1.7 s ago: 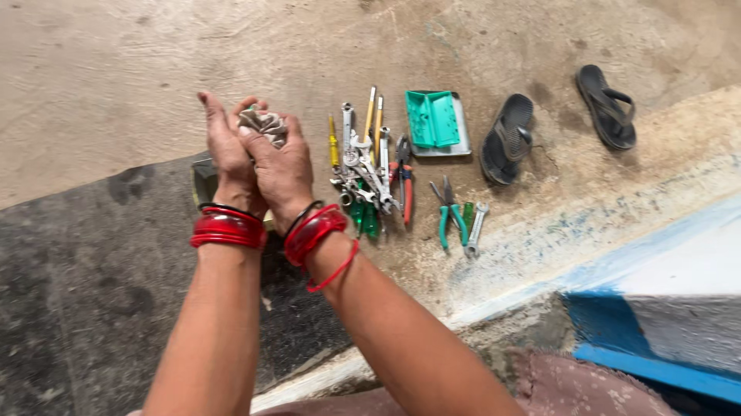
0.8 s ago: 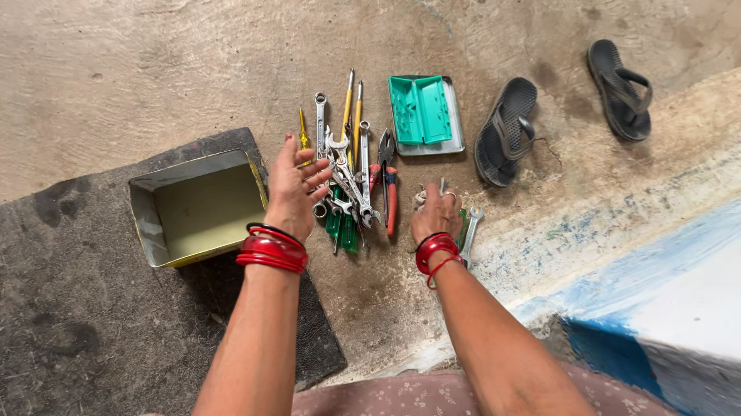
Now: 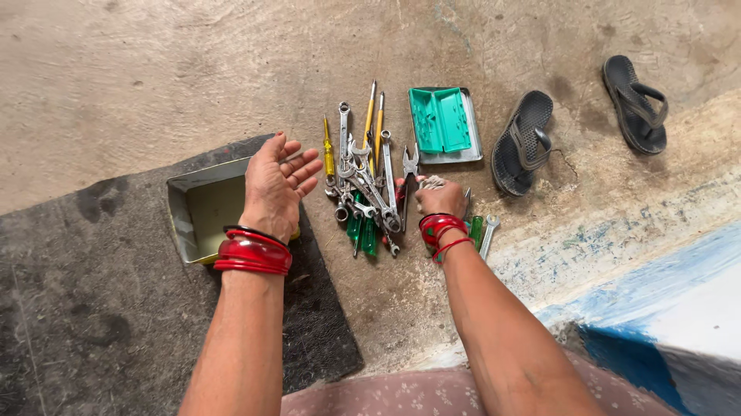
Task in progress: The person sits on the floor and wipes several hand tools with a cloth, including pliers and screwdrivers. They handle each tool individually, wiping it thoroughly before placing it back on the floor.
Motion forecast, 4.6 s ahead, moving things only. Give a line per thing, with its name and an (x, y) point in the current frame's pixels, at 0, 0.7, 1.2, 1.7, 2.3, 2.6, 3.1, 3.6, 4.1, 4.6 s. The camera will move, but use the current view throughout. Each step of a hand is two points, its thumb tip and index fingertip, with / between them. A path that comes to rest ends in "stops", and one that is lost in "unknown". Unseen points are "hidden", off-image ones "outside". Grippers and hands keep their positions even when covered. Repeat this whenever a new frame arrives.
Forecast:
crumpled beige cloth: (431, 183) (371, 114) (222, 153) (138, 217) (134, 207) (63, 214) (103, 199) (142, 190) (147, 153) (141, 147)
red-handled combination pliers: (409, 183) (301, 97) (123, 144) (54, 160) (90, 175) (39, 156) (57, 145) (110, 132) (93, 111) (64, 106)
left hand: (279, 138)/(299, 146) (267, 102)/(297, 114) (85, 88)/(171, 107) outside/(114, 124) (64, 129)/(132, 126) outside/(42, 114) outside/(49, 104) (86, 109)/(132, 116) (85, 101)/(145, 106) (76, 103)/(127, 117)
right hand: (414, 193)/(419, 187) (348, 132)/(351, 125) (205, 155)/(196, 105) (81, 245)/(87, 166) (70, 190)/(81, 180) (27, 233)/(48, 224) (53, 216)/(48, 184) (87, 184)/(114, 159) (101, 174)/(131, 135) (80, 170)/(104, 114)

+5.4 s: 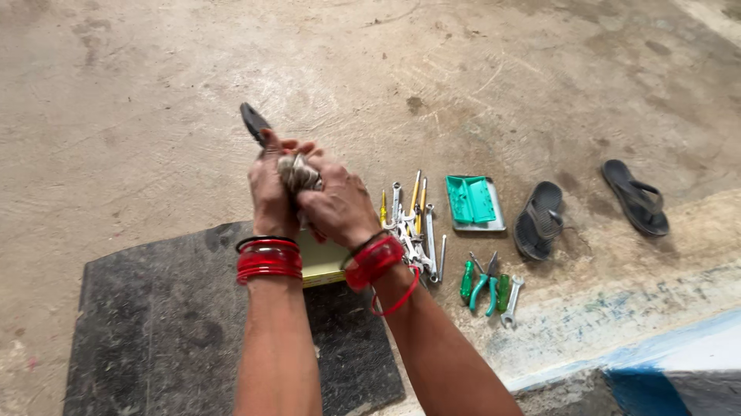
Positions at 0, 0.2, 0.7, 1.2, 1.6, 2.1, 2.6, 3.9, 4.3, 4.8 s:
crumpled beige cloth: (299, 173) (327, 160) (326, 184) (321, 174) (320, 160) (330, 159) (335, 159) (314, 165) (371, 150) (330, 173)
red-handled combination pliers: (272, 146) (282, 157) (282, 149) (276, 149) (296, 146) (308, 140) (314, 146) (287, 146) (297, 167) (294, 170)
left hand: (266, 134)/(292, 143) (260, 132)/(294, 141) (267, 135)/(295, 143) (264, 123)/(280, 133) (293, 141)/(308, 152) (302, 145)/(318, 153) (308, 145)/(326, 151) (293, 141)/(311, 141) (275, 141)/(293, 140) (274, 131)/(302, 142)
right hand: (305, 187)/(302, 171) (311, 177)/(324, 164) (312, 190)/(311, 188) (307, 178)/(306, 174) (304, 162)/(300, 169) (311, 159)/(309, 160) (315, 159)/(316, 150) (303, 178)/(307, 158) (362, 153)/(364, 135) (315, 186)/(320, 165)

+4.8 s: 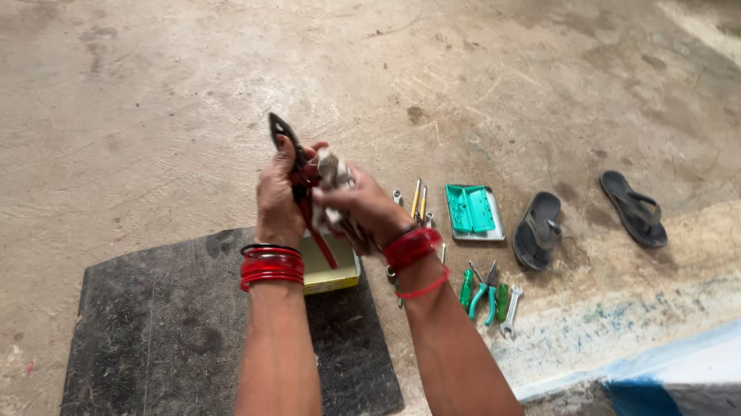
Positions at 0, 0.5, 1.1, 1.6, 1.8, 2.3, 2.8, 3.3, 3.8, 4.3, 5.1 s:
crumpled beige cloth: (333, 183) (369, 149) (342, 122) (355, 110) (334, 138) (369, 116) (380, 107) (357, 115) (351, 126) (339, 135) (380, 130)
red-handled combination pliers: (299, 179) (305, 166) (341, 199) (343, 203) (321, 190) (354, 201) (359, 196) (339, 200) (339, 225) (348, 209) (363, 182)
left hand: (280, 141)/(308, 152) (301, 149)/(305, 134) (330, 158)/(344, 174) (339, 153)/(340, 170) (315, 143)/(330, 165) (345, 160)/(356, 180) (348, 150)/(362, 175) (327, 149)/(352, 164) (335, 156)/(353, 153) (326, 161)/(337, 149) (375, 158)/(364, 156)
right hand: (319, 195)/(324, 175) (375, 132)/(367, 134) (361, 125)/(349, 141) (376, 118)/(374, 105) (343, 135)/(326, 136) (370, 115)/(368, 134) (379, 97)/(386, 104) (351, 103)/(360, 109) (342, 113)/(355, 118) (338, 134)/(348, 123) (375, 129)/(380, 110)

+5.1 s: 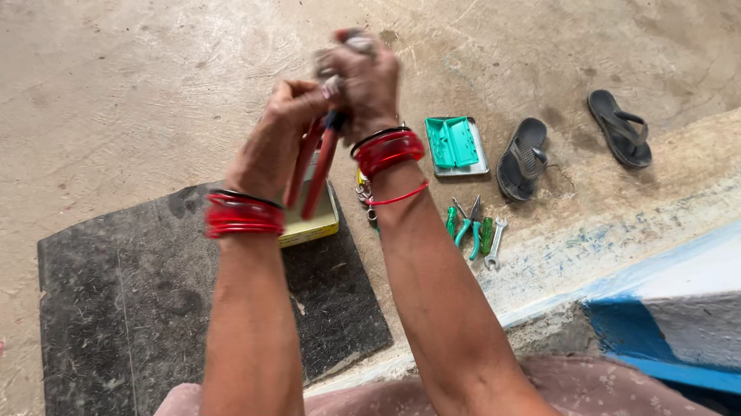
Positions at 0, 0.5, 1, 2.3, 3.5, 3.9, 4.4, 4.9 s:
crumpled beige cloth: (343, 60) (417, 62) (392, 47) (399, 94) (407, 76) (397, 95) (411, 64) (413, 76)
red-handled combination pliers: (326, 127) (375, 101) (358, 107) (362, 130) (375, 128) (362, 127) (366, 121) (377, 114)
left hand: (338, 95)/(326, 95) (363, 147)/(376, 145) (361, 117)/(344, 116) (365, 170)/(368, 176) (372, 134)/(360, 142) (372, 168)/(372, 160) (368, 133)/(352, 135) (383, 150)/(385, 146)
right hand: (336, 58)/(342, 32) (418, 37)/(413, 15) (380, 37)/(381, 37) (393, 56)/(385, 58) (396, 58)/(403, 58) (383, 55)/(382, 59) (392, 60)/(397, 52) (408, 33)/(395, 28)

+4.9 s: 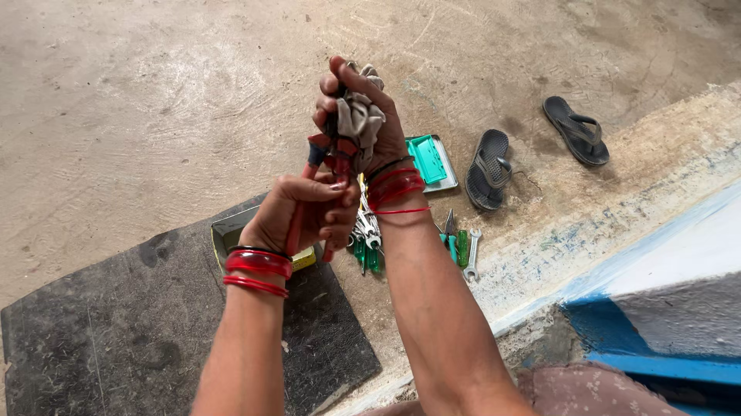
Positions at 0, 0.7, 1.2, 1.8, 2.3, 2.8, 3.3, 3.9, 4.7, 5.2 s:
crumpled beige cloth: (361, 113) (347, 119) (289, 152) (241, 180) (263, 176) (267, 130) (275, 123) (288, 153) (244, 161) (250, 157)
red-handled combination pliers: (330, 154) (321, 158) (252, 140) (196, 123) (221, 131) (198, 159) (246, 136) (260, 149) (202, 152) (219, 150)
left hand: (338, 189)/(341, 185) (342, 180)/(339, 193) (245, 133)/(257, 160) (173, 114)/(211, 118) (192, 123)/(239, 134) (188, 142)/(207, 137) (237, 128)/(262, 124) (242, 138)/(276, 138) (172, 139)/(208, 135) (193, 140)/(227, 134)
right hand: (350, 75)/(338, 71) (333, 93)/(329, 85) (265, 160)/(267, 158) (218, 168)/(216, 159) (231, 169)/(237, 152) (254, 131)/(262, 121) (249, 146)/(261, 109) (266, 149)/(258, 138) (227, 167)/(227, 159) (234, 160)/(233, 143)

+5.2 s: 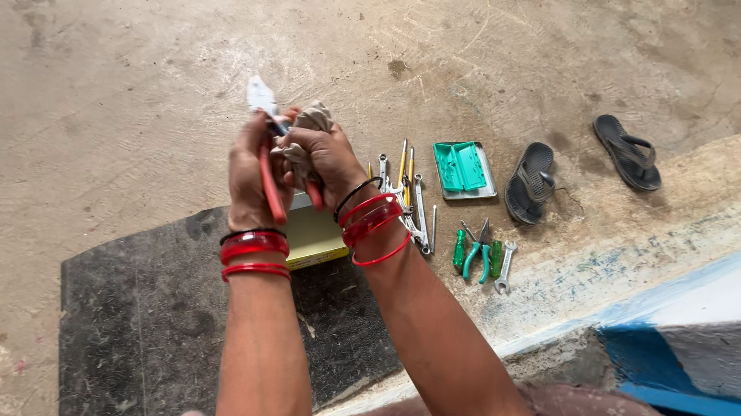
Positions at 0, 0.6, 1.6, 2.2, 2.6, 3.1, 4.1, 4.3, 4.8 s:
crumpled beige cloth: (304, 136) (305, 140) (312, 135) (300, 127) (282, 149) (271, 154) (311, 114) (279, 147) (289, 130)
red-handled combination pliers: (276, 127) (270, 134) (289, 142) (275, 138) (233, 140) (226, 138) (285, 114) (235, 137) (256, 131)
left hand: (255, 115)/(285, 112) (255, 117)/(281, 117) (283, 130)/(305, 138) (260, 120)/(287, 126) (211, 119)/(237, 120) (209, 110)/(232, 112) (271, 99)/(298, 105) (220, 110)/(243, 109) (240, 110)/(269, 113)
right hand: (290, 137)/(290, 121) (291, 141)/(292, 128) (293, 147)/(308, 126) (285, 154)/(304, 123) (269, 172)/(281, 138) (265, 178)/(277, 147) (296, 136)/(308, 107) (266, 166)/(276, 144) (272, 155)/(287, 118)

